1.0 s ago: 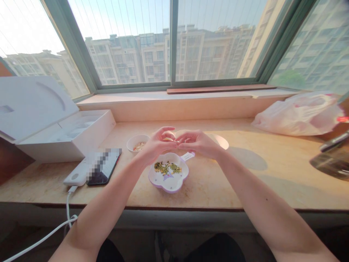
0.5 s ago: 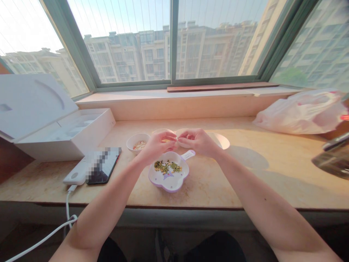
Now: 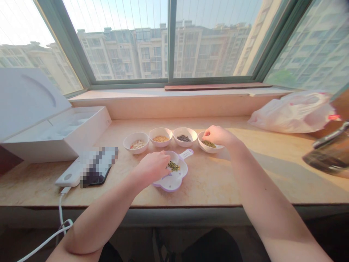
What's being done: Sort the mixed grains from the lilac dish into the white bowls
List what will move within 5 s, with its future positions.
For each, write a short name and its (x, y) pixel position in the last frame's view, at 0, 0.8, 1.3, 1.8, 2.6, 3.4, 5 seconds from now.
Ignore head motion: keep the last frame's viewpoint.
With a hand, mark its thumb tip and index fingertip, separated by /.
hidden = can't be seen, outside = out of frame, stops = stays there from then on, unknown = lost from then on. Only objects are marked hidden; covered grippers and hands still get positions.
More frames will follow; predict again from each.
small black bean: hidden hidden (177, 143) (176, 141) (179, 134) hidden hidden
green mung bean: hidden hidden hidden hidden hidden (177, 140) (207, 138)
left hand: (167, 170)/(166, 168) (164, 161)/(174, 165) (176, 142)/(183, 134) (174, 143)/(182, 137) (165, 167)/(168, 169) (177, 147)/(175, 134) (173, 170)/(177, 173)
right hand: (205, 141)/(207, 143) (204, 136)/(203, 136) (186, 134)/(184, 136) (173, 143)/(176, 148) (178, 133)/(173, 130) (178, 135)/(175, 135) (209, 140)/(208, 142)

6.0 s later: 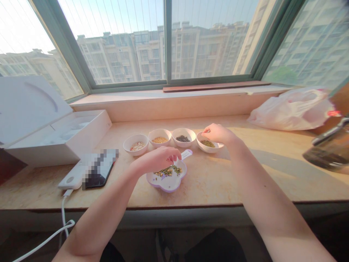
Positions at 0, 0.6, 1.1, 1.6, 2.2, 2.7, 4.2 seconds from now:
green mung bean: (176, 159) (170, 142) (172, 143) (190, 128) (203, 138) hidden hidden
left hand: (170, 162)/(181, 164) (169, 146)/(167, 128) (175, 143)/(170, 133) (168, 153)/(172, 154) (158, 178)/(158, 186) (162, 172)/(170, 173) (174, 140)/(171, 136)
right hand: (204, 136)/(203, 137) (199, 130)/(198, 133) (171, 145)/(170, 143) (190, 130)/(190, 134) (206, 142)/(205, 144) (202, 138)/(201, 140) (178, 136)/(175, 133)

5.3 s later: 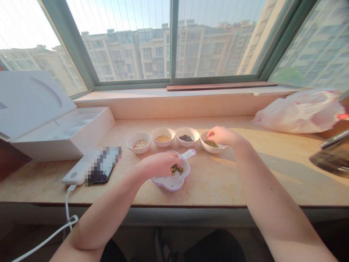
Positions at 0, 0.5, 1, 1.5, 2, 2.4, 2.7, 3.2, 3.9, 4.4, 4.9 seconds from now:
small black bean: hidden hidden (176, 148) (177, 145) (185, 133) hidden hidden hidden hidden hidden hidden
small black bean: hidden hidden hidden hidden hidden hidden hidden (179, 155) (179, 144) (184, 134) hidden
left hand: (169, 171)/(178, 172) (168, 166)/(173, 172) (172, 150)/(180, 151) (176, 146)/(180, 147) (174, 169)/(177, 170) (176, 174)/(175, 178) (177, 174)/(174, 176) (179, 155)/(178, 159) (178, 142)/(176, 143) (175, 168)/(178, 168) (170, 165)/(172, 173)
right hand: (209, 140)/(209, 141) (205, 141)/(205, 142) (201, 131)/(199, 133) (176, 147)/(180, 152) (187, 134)/(184, 136) (187, 134)/(185, 134) (188, 133)/(186, 132) (184, 134)/(182, 136) (178, 142)/(176, 146) (185, 134)/(183, 136) (185, 136)/(182, 138)

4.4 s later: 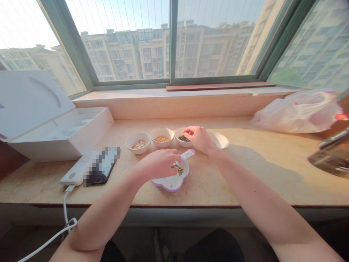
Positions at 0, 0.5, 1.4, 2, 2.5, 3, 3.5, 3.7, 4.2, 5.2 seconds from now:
green mung bean: hidden hidden hidden (178, 148) (178, 141) (180, 139) (207, 133) (208, 137) hidden hidden
left hand: (175, 168)/(177, 168) (170, 165)/(171, 173) (167, 158)/(172, 163) (174, 149)/(177, 152) (179, 139)/(175, 136) (176, 142)/(178, 142) (176, 171)/(180, 175) (176, 168)/(179, 174) (174, 167)/(180, 171) (176, 141)/(170, 139)
right hand: (185, 134)/(183, 136) (184, 136)/(181, 138) (186, 136)/(183, 136) (181, 137)/(179, 139) (181, 142)/(182, 149) (177, 138)/(179, 143) (205, 135)/(212, 139) (207, 140)/(212, 141) (208, 139)/(209, 140) (180, 137)/(177, 136)

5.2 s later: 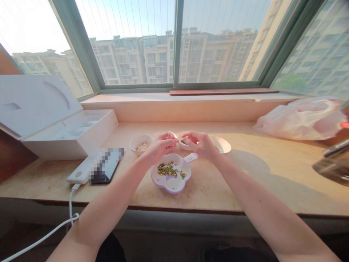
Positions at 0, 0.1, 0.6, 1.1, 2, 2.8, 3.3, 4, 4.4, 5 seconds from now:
green mung bean: (177, 142) (178, 141) (177, 140) (208, 144) hidden hidden hidden hidden hidden hidden
green mung bean: hidden hidden hidden hidden hidden (180, 159) (177, 146) (181, 147) (204, 133) (211, 144)
right hand: (183, 140)/(179, 139) (180, 142)/(177, 140) (179, 140)/(177, 142) (208, 142)/(205, 143) (183, 153)/(181, 156) (187, 160)/(182, 161) (182, 150)/(181, 152) (181, 148)/(179, 150) (205, 134)/(205, 137) (213, 145)/(212, 147)

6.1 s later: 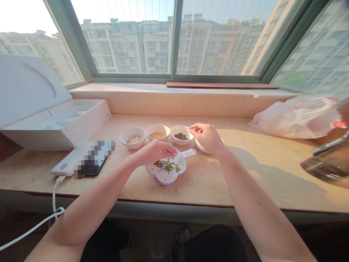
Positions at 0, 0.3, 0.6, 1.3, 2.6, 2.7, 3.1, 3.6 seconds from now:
green mung bean: (175, 154) (174, 145) (173, 143) (198, 131) hidden hidden hidden hidden
left hand: (173, 157)/(176, 158) (174, 146)/(175, 143) (174, 143)/(172, 139) (171, 169)/(173, 167) (167, 159)/(172, 162) (168, 159)/(172, 162) (168, 156)/(173, 161) (175, 147)/(175, 143)
right hand: (190, 131)/(188, 132) (183, 135)/(180, 135) (172, 144)/(170, 141) (199, 132)/(200, 137) (204, 135)/(206, 137) (204, 135)/(206, 137) (203, 135)/(204, 137) (190, 130)/(189, 133)

